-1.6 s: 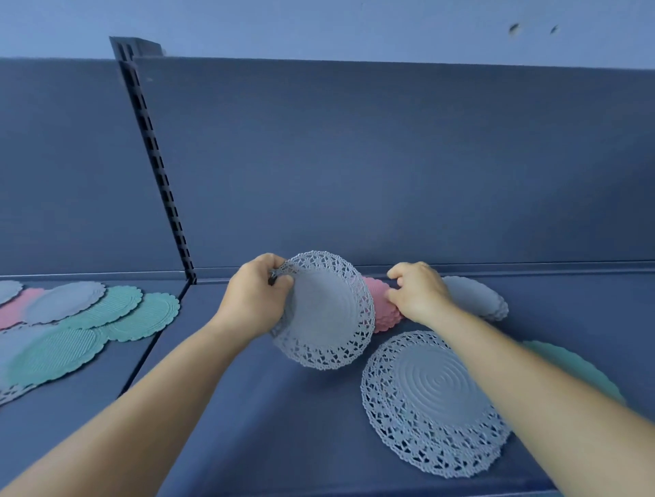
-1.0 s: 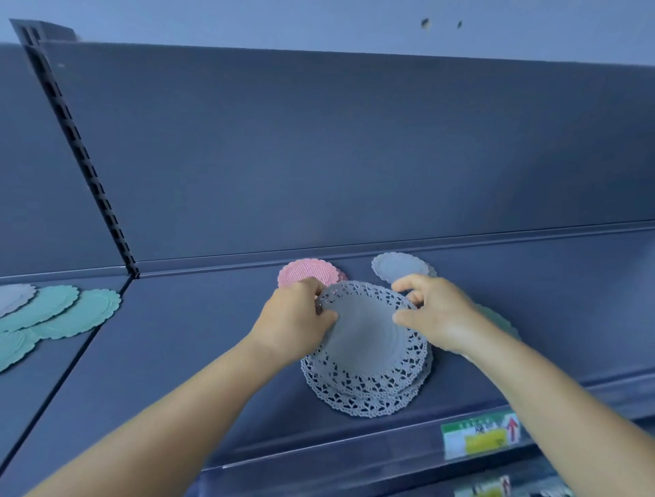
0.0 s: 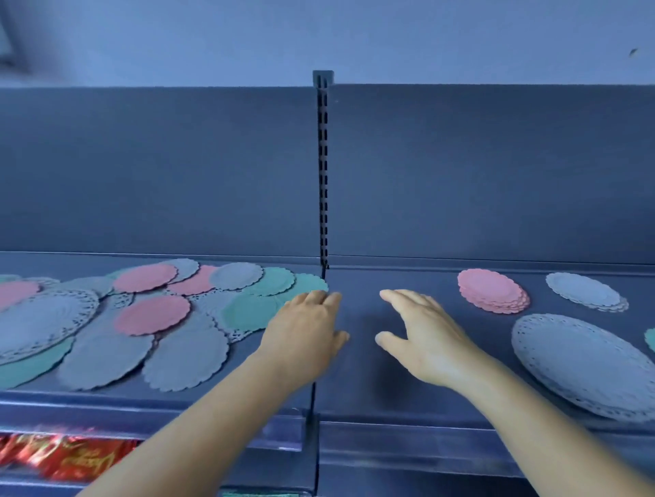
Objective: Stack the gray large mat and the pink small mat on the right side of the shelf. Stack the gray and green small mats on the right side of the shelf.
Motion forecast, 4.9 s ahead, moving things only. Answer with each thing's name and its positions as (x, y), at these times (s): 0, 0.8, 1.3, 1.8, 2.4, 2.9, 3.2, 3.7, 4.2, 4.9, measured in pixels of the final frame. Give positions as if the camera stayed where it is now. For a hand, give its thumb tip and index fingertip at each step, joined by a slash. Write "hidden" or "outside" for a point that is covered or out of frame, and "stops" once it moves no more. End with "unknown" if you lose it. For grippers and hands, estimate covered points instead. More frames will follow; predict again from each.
small gray mat: (236, 276) (236, 276) (242, 273) (240, 266) (344, 314) (552, 325) (616, 315) (618, 300) (585, 292) (584, 290)
small green mat: (271, 281) (271, 281) (271, 281) (280, 278) (396, 333) (619, 342) outside outside stops
left hand: (351, 319)/(343, 285) (233, 278)/(234, 261) (242, 280)/(237, 258) (224, 255)/(224, 253) (323, 294)/(332, 298) (514, 302)/(531, 309) (580, 293)/(595, 300) (590, 284)/(601, 285) (571, 291)/(561, 289) (489, 300)/(472, 276)
right hand: (377, 322)/(379, 278) (267, 279)/(278, 257) (261, 280)/(272, 254) (293, 260)/(289, 262) (418, 310)/(406, 309) outside/(638, 319) outside outside (617, 291)/(603, 285) (520, 298)/(516, 275)

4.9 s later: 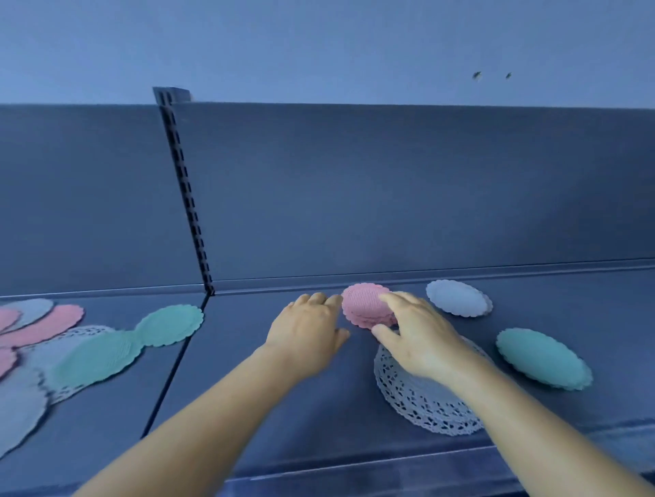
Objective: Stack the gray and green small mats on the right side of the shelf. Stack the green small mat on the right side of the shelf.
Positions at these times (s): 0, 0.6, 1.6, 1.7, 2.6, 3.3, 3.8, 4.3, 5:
small green mat: (170, 324) (170, 324) (170, 324) (165, 326) (169, 346) (293, 348) (510, 339) (561, 370) hidden
small green mat: (97, 358) (97, 358) (97, 358) (116, 356) (94, 359) (225, 357) (423, 330) (524, 338) (525, 356)
left hand: (348, 321)/(338, 296) (82, 418)/(91, 360) (108, 354)/(112, 325) (109, 353)/(113, 324) (83, 363)/(72, 312) (204, 332)/(213, 331) (403, 305)/(411, 304) (513, 316)/(512, 305) (510, 328)/(494, 314)
right hand: (373, 317)/(377, 292) (113, 415)/(142, 362) (153, 330)/(172, 296) (153, 330)/(175, 297) (169, 352)/(188, 337) (321, 331)/(321, 335) (550, 325)/(532, 324) (587, 328)/(570, 326) (532, 341)/(521, 307)

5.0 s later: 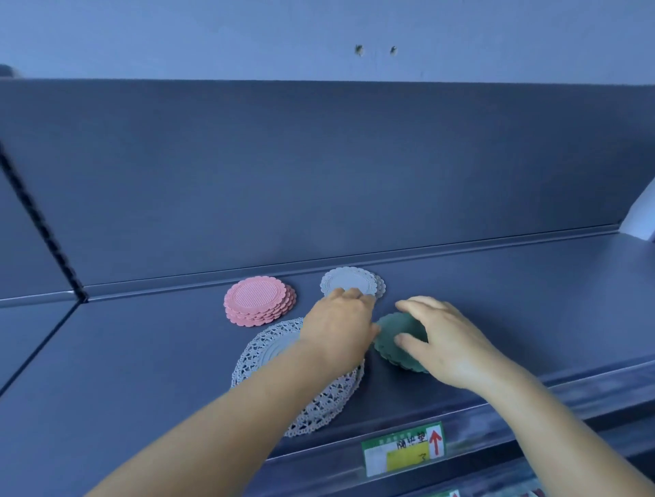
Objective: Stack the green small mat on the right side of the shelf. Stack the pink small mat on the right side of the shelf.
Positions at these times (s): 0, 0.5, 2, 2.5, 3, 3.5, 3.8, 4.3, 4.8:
small green mat: (401, 339) (423, 335) stops
small pink mat: outside outside outside outside outside outside (39, 367) (185, 291) (249, 288)
small pink mat: outside outside outside outside outside (23, 376) (176, 339) (261, 286) hidden
left hand: (377, 314)/(369, 300) (145, 362)/(149, 321) outside outside outside outside (43, 335)/(53, 321) (169, 277)/(177, 267) (239, 282)/(237, 270)
right hand: (393, 326)/(393, 291) (163, 372)/(181, 318) outside outside outside (33, 367)/(31, 357) (194, 330)/(188, 325) (273, 275)/(273, 270) (258, 283)/(259, 268)

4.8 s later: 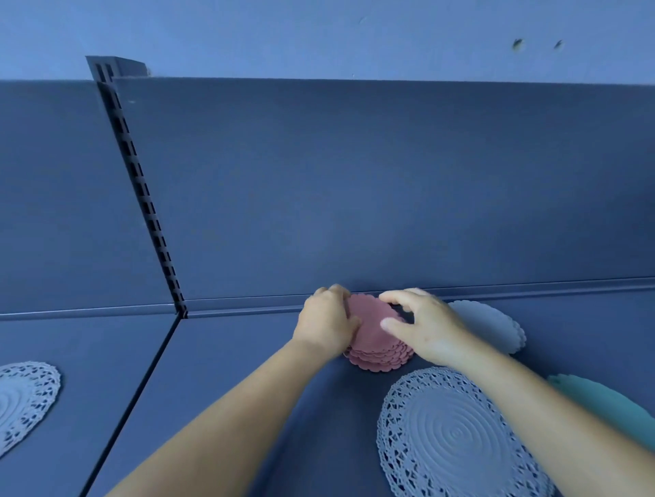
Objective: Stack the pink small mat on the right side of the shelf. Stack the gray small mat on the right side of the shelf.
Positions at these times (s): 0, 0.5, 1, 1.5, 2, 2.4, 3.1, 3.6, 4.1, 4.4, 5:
small gray mat: outside outside outside outside outside outside outside (262, 419) (440, 328) (458, 307) (480, 319)
small gray mat: outside outside outside outside outside outside (21, 470) (358, 415) (494, 317) (498, 315) (487, 349)
left hand: (356, 313)/(348, 296) (314, 320)/(304, 301) (70, 402)/(82, 346) outside outside outside outside (260, 365)/(254, 368) (416, 302)/(418, 297) (441, 292)/(436, 276) (466, 313)/(453, 316)
right hand: (382, 318)/(377, 297) (338, 330)/(338, 299) (86, 405)/(120, 345) outside outside outside (43, 427)/(47, 421) (382, 374)/(372, 366) (526, 307)/(513, 293) (512, 309)/(502, 298) (493, 321)/(496, 295)

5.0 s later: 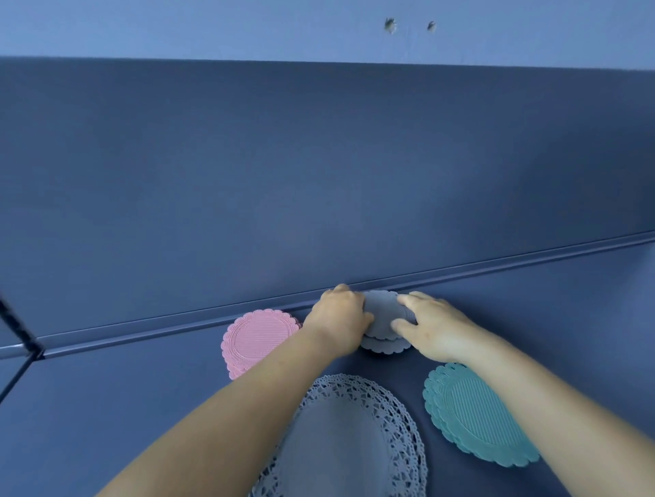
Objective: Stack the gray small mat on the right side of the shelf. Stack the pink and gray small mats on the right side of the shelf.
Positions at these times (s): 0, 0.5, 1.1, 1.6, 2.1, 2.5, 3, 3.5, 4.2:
small pink mat: outside outside outside outside outside outside outside (230, 472) (266, 332)
small gray mat: outside outside outside outside outside outside outside outside (374, 346)
left hand: (365, 310)/(355, 315) (239, 349)/(238, 305) outside outside outside outside outside (161, 459)/(172, 458) (226, 320)/(227, 302)
right hand: (389, 316)/(396, 287) (251, 354)/(263, 308) outside outside outside outside outside (344, 434)/(336, 412) (401, 314)/(393, 298)

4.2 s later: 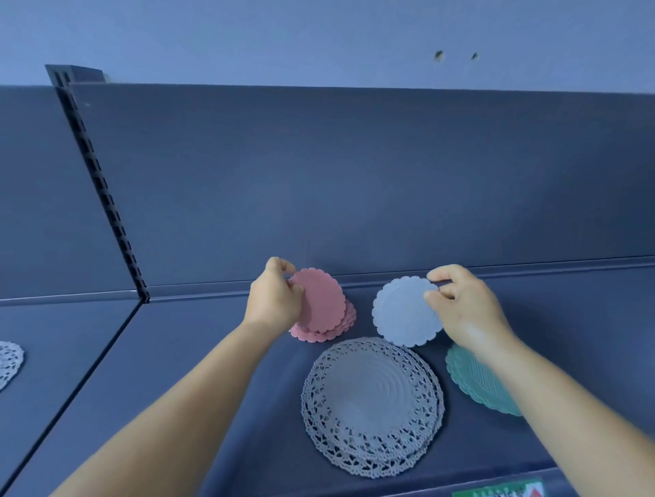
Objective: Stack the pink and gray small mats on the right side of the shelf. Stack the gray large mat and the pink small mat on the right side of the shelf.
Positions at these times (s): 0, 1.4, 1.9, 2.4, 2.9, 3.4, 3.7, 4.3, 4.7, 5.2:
small gray mat: (407, 310) (420, 296) stops
large gray lace mat: outside outside outside outside outside outside outside outside (0, 418) (191, 379)
small pink mat: outside outside outside outside outside outside outside outside (108, 394) (311, 346)
left hand: (290, 282)/(291, 270) (139, 410)/(135, 373) outside outside outside outside outside outside outside/(1, 354) (162, 328)/(172, 330)
right hand: (431, 290)/(426, 278) (198, 405)/(203, 345) outside outside outside outside outside outside (153, 376)/(112, 366) (343, 340)/(338, 312)

